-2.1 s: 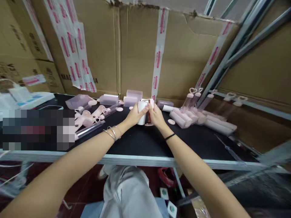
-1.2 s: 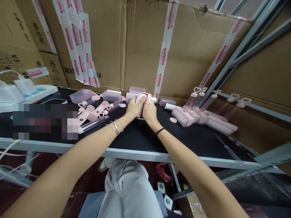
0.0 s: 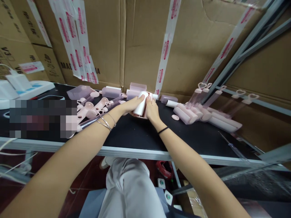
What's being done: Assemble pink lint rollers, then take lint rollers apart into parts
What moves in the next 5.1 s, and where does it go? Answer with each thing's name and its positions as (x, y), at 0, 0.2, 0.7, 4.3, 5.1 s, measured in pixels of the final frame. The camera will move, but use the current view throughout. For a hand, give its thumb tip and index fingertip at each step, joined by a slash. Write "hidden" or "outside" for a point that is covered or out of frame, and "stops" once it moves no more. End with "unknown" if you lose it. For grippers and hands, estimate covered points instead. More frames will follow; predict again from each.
white adhesive roll: (141, 104) (141, 104) (143, 103) hidden (132, 106)
pink roller frame: (146, 107) (146, 107) (147, 106) hidden (138, 103)
roller handle with heart loop: (90, 122) (90, 122) (90, 122) (153, 64) (154, 94)
right hand: (148, 95)/(145, 101) (148, 94)/(145, 100) (149, 94)/(145, 101) (139, 79)/(144, 76) (148, 95)/(153, 93)

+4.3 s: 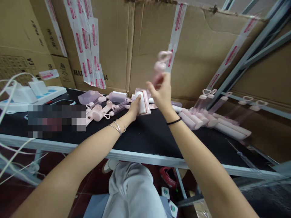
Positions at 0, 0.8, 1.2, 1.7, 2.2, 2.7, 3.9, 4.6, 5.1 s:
white adhesive roll: hidden (138, 111) (139, 110) (139, 110) (143, 106) (158, 100) (159, 99) (152, 100) hidden
pink roller frame: hidden (142, 108) (143, 108) (143, 107) (148, 105) (164, 103) (164, 101) (159, 99) (220, 111)
roller handle with heart loop: (159, 73) (161, 100) (161, 100) (160, 102) (167, 100) (179, 105) (184, 102) (180, 98) (282, 102)
translucent pink roller cover: (146, 94) (146, 94) (146, 94) (146, 94) (146, 94) (146, 94) (145, 97) (154, 100) (210, 114)
right hand: (146, 86)/(150, 83) (153, 101)/(158, 99) (152, 101)/(156, 100) (150, 104)/(154, 102) (151, 100)/(151, 103) (169, 98)/(168, 100) (169, 95)/(169, 99) (162, 95)/(161, 98) (216, 109)/(219, 113)

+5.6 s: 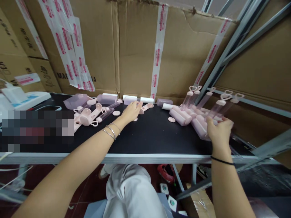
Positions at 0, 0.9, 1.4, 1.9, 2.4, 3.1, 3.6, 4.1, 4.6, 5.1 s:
pink roller frame: (206, 114) (206, 125) stops
roller handle with heart loop: (236, 101) (216, 109) stops
translucent pink roller cover: (197, 117) (202, 130) stops
white adhesive roll: (168, 107) (168, 107) (168, 107) (168, 107) (168, 107) (160, 117) (151, 109) (149, 107) (152, 110) (150, 111)
round pink end cap: (135, 119) hidden hidden hidden hidden hidden (136, 109) (144, 103) (154, 100) (152, 103)
translucent purple roller cover: (165, 102) (161, 103) (159, 103) (148, 104) stops
left hand: (141, 102)/(141, 106) (141, 118)/(138, 109) (139, 118)/(134, 112) (139, 118)/(134, 112) (139, 118)/(133, 112) (139, 119)/(133, 112) (138, 114)/(139, 110) (143, 109)/(148, 100) (147, 107)/(145, 94) (147, 113)/(152, 103)

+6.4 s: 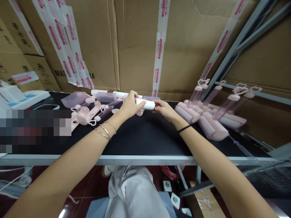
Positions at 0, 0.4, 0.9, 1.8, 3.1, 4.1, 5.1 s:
white adhesive roll: (145, 105) (152, 98) (151, 110) (150, 109) (151, 113) (154, 108) (161, 102)
pink roller frame: (140, 112) (140, 112) (140, 112) (140, 112) (145, 116) (146, 110) (157, 100)
round pink end cap: (156, 107) (161, 91) (151, 99) (150, 99) (154, 104) hidden hidden
left hand: (144, 103)/(137, 99) (151, 108)/(145, 101) (152, 112)/(150, 96) (130, 101)/(134, 97) (149, 128)/(146, 103) (143, 93)/(145, 93) (161, 116)/(157, 101)
right hand: (155, 110)/(150, 104) (155, 99)/(158, 89) (149, 110)/(150, 99) (153, 104)/(147, 97) (150, 105)/(151, 104) (148, 108)/(149, 92) (163, 94)/(165, 93)

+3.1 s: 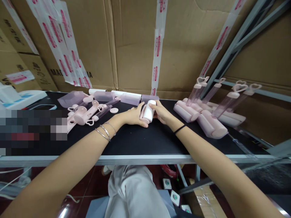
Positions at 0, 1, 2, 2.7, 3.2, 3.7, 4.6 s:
white adhesive roll: (149, 111) (152, 107) (159, 101) (149, 109) (147, 106) stops
pink roller frame: (143, 115) (143, 109) (155, 99) (143, 104) (142, 103) (143, 103) (148, 105)
left hand: (148, 127)/(145, 102) (141, 92)/(143, 91) (159, 115)/(155, 100) (144, 96)/(145, 103) (144, 98)/(142, 106) stops
right hand: (148, 104)/(150, 103) (146, 107)/(148, 91) (162, 92)/(163, 91) (143, 112)/(141, 98) (143, 111)/(142, 101) (143, 110)/(143, 103) (148, 112)/(143, 104)

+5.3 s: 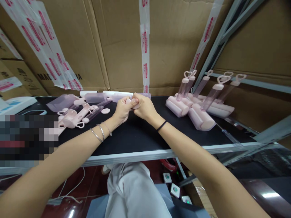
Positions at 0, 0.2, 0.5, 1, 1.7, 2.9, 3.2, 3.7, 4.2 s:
white adhesive roll: (135, 104) (135, 104) (140, 101) (141, 106) (136, 104) (135, 113) stops
pink roller frame: (130, 102) (130, 102) (133, 99) (133, 106) (130, 104) (126, 114) stops
left hand: (140, 101)/(127, 105) (139, 100)/(126, 105) (133, 96)/(134, 96) (130, 96)/(132, 94) (132, 95)/(132, 103) (123, 89)/(131, 96) (125, 90)/(133, 95) (126, 90)/(134, 91) (126, 92)/(135, 90)
right hand: (135, 106)/(132, 103) (134, 105)/(132, 104) (135, 104)/(137, 94) (141, 106)/(139, 98) (134, 111)/(132, 102) (126, 105)/(132, 94) (127, 103)/(130, 95) (128, 105)/(131, 96) (127, 108)/(131, 95)

